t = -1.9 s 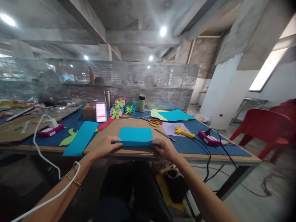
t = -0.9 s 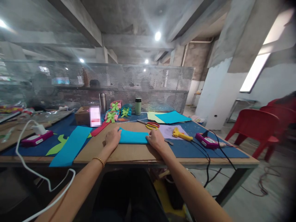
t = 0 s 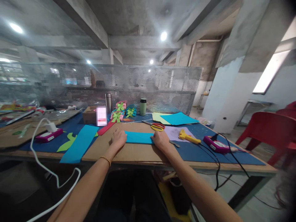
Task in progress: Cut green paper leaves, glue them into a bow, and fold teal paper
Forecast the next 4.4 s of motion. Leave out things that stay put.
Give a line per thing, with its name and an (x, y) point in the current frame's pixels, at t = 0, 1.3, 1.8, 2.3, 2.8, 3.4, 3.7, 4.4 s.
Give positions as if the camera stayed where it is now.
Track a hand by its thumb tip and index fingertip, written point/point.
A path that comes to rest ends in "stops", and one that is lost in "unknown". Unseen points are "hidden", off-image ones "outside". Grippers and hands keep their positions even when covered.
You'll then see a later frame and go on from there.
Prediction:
teal paper sheet: (139, 138) (139, 138) (139, 138) (135, 131) (135, 131) stops
left hand: (126, 134)/(123, 134) (128, 135)/(126, 132) (128, 136)/(125, 128) (123, 125)/(122, 127) (122, 124)/(120, 125) stops

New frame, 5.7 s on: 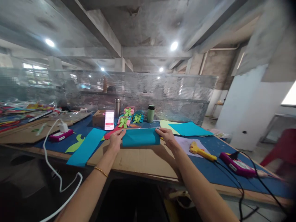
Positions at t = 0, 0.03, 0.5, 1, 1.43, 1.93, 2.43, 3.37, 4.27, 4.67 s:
teal paper sheet: (141, 137) (141, 138) (143, 135) (143, 133) (141, 148) (141, 149) (142, 149) (142, 149) stops
left hand: (127, 130)/(127, 130) (128, 130)/(127, 130) (129, 129)/(128, 128) (128, 135)/(129, 134) (125, 151)/(126, 152) (125, 151)/(126, 152) (136, 158)/(134, 156) (140, 151)/(138, 146) (140, 150)/(139, 147) (140, 150)/(142, 146)
right hand: (155, 129)/(160, 135) (156, 129)/(160, 136) (158, 133)/(160, 138) (158, 138)/(156, 139) (157, 155)/(154, 157) (159, 156)/(155, 158) (163, 165)/(160, 164) (156, 152)/(154, 154) (149, 153)/(146, 149) unknown

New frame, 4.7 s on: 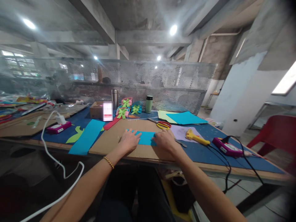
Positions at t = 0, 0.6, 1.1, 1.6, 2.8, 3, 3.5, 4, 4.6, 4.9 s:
left hand: (140, 138)/(141, 134) (139, 138)/(140, 135) (140, 138)/(140, 135) (141, 137)/(143, 134) (147, 137)/(143, 130) (146, 138)/(141, 132) (144, 139)/(139, 133) (142, 141)/(139, 134) stops

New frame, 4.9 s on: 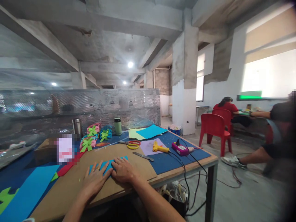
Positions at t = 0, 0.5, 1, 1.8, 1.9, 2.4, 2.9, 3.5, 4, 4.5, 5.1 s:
left hand: (109, 172)/(108, 164) (111, 171)/(108, 163) (111, 170)/(108, 163) (111, 170)/(108, 163) (111, 170)/(109, 163) (112, 169)/(109, 162) (112, 168)/(109, 161) stops

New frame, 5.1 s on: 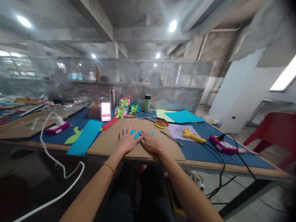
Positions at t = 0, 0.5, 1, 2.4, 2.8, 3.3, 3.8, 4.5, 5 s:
teal paper sheet: (138, 136) (139, 135) (137, 135) (139, 135) (137, 136) (138, 136) (140, 137) (141, 136) (141, 143)
left hand: (142, 137)/(138, 131) (142, 138)/(140, 135) (139, 139)/(138, 134) (141, 137)/(138, 132) (138, 135)/(133, 130) (133, 135)/(133, 130) (133, 135)/(134, 129) (133, 135)/(133, 130) (138, 145)/(133, 135)
right hand: (141, 139)/(139, 133) (142, 140)/(140, 136) (141, 140)/(140, 137) (141, 139)/(140, 133) (141, 139)/(140, 133) (142, 136)/(134, 130) (151, 137)/(150, 134) (149, 138)/(149, 138) (146, 154)/(145, 143)

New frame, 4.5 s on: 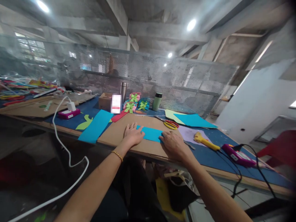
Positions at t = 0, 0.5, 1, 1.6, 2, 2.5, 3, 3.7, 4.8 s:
teal paper sheet: (150, 134) (151, 140) (158, 149) (153, 150) (152, 149) (152, 148) (152, 149) (155, 150) (155, 150)
left hand: (142, 131)/(142, 126) (149, 142)/(142, 131) (156, 153)/(150, 140) (154, 141)/(149, 144) (144, 139)/(136, 140) (132, 134)/(126, 135) (144, 139)/(142, 141) (154, 144)/(153, 142) (154, 143)/(152, 142)
right hand: (159, 137)/(159, 136) (157, 153)/(155, 141) (162, 164)/(160, 151) (162, 162)/(160, 151) (162, 163)/(160, 150) (163, 162)/(161, 150) (163, 163)/(160, 150) (160, 135)/(162, 141) (171, 140)/(173, 141)

